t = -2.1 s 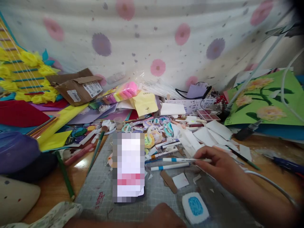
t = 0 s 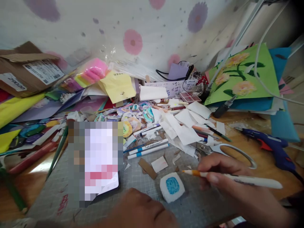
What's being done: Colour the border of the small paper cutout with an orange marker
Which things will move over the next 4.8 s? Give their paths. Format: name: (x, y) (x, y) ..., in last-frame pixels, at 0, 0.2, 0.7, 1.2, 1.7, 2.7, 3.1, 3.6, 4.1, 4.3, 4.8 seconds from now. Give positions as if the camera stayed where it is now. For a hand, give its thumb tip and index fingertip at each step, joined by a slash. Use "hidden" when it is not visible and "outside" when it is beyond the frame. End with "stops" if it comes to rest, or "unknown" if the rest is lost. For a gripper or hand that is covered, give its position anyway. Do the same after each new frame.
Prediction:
orange marker with white barrel: (233, 179) (219, 177) (210, 174) (211, 173) (212, 173) (213, 173) (212, 173) (213, 172) (211, 170) stops
right hand: (206, 171)/(204, 173) (189, 174)/(197, 179) (186, 169)/(194, 177) (188, 167)/(196, 175) (189, 167)/(197, 176) (189, 170)/(198, 178) (188, 170)/(198, 177) (190, 169)/(198, 177) (189, 167)/(197, 175) stops

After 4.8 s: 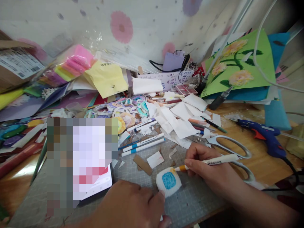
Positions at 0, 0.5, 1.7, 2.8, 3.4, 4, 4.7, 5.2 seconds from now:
orange marker with white barrel: (207, 163) (208, 165) (210, 168) (213, 167) (213, 167) (213, 168) (214, 170) (213, 168)
left hand: (158, 216)/(156, 203) (159, 216)/(156, 203) (155, 215)/(157, 205) (160, 215)/(162, 200) (166, 216)/(162, 203) (165, 216)/(166, 200) (166, 217)/(165, 203) (168, 216)/(165, 203)
right hand: (184, 161)/(193, 168) (185, 163)/(193, 169) (187, 167)/(196, 172) (192, 168)/(200, 173) (191, 168)/(200, 173) stops

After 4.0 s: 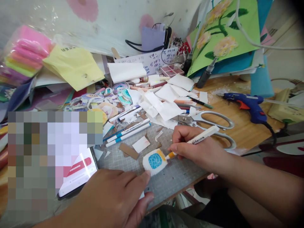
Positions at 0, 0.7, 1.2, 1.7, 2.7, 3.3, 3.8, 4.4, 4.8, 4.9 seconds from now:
orange marker with white barrel: (192, 142) (193, 144) (192, 142) (192, 147) (195, 142) (198, 142) (201, 149) (201, 154) (208, 164) (203, 166)
white marker cap: (142, 196) (143, 196) (142, 196) (143, 196) (143, 196) (144, 197) (144, 199) (147, 199) hidden hidden
left hand: (147, 193)/(151, 179) (147, 193)/(150, 182) (148, 192)/(150, 182) (148, 192)/(149, 181) (148, 192)/(151, 179) (145, 196)/(152, 178) (149, 195)/(151, 177) (147, 195)/(151, 178) (149, 191)/(151, 175) (148, 190)/(152, 171)
right hand: (172, 147)/(180, 150) (171, 148)/(179, 151) (171, 148)/(179, 151) (172, 151)/(180, 155) (172, 145)/(181, 150) (175, 144)/(183, 149) (177, 150)/(187, 157) (175, 155)/(183, 161) (183, 167)/(191, 169) (178, 171)/(187, 173)

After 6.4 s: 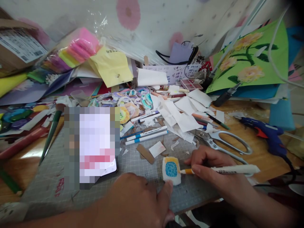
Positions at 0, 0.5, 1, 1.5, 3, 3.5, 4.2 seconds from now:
orange marker with white barrel: (219, 170) (225, 176) hidden hidden (223, 174) (226, 173) (227, 173)
left hand: (163, 213)/(168, 185) (169, 219)/(170, 188) (154, 225)/(163, 215) (174, 221)/(172, 188) (163, 211)/(168, 186) (164, 206)/(169, 184) (165, 204)/(169, 183)

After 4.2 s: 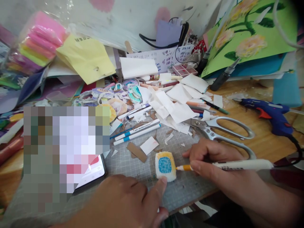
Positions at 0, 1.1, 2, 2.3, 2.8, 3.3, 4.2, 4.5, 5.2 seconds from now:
orange marker with white barrel: (224, 166) (220, 161) (214, 151) (228, 163) (228, 165) (230, 170) (232, 171) (236, 184) (236, 173)
left hand: (159, 205)/(164, 182) (156, 211)/(162, 184) outside/(164, 218) (163, 214)/(164, 210) (164, 211)/(171, 193) (165, 217)/(171, 197) (164, 212)/(170, 194) (164, 211)/(171, 192) (161, 206)/(173, 191)
right hand: (190, 162)/(198, 171) (187, 156)/(194, 164) (183, 149)/(192, 154) (191, 157)/(199, 165) (191, 157)/(200, 166) (193, 163)/(200, 171) (194, 161)/(201, 170) (195, 166)/(203, 177) (197, 166)/(204, 177)

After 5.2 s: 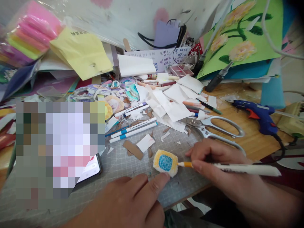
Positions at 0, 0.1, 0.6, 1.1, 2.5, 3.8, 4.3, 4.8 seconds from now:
orange marker with white barrel: (228, 168) (230, 179) (231, 179) (230, 176) (231, 161) (230, 157) (235, 159) (219, 152)
small paper cutout with blue centre: (165, 163) (166, 163) (166, 163) (166, 163) (169, 162) (169, 162) (169, 161) (173, 165)
left hand: (157, 202)/(169, 187) (158, 202)/(165, 192) (159, 205)/(162, 197) (158, 203)/(166, 190) (157, 203)/(159, 201) (159, 206)/(163, 193) (158, 199)/(150, 194) (163, 208)/(157, 199)
right hand: (192, 162)/(199, 173) (192, 164)/(199, 175) (194, 166)/(201, 176) (194, 163)/(200, 173) (195, 154)/(205, 164) (195, 151)/(200, 155) (199, 153)/(197, 154) (188, 146)/(187, 148)

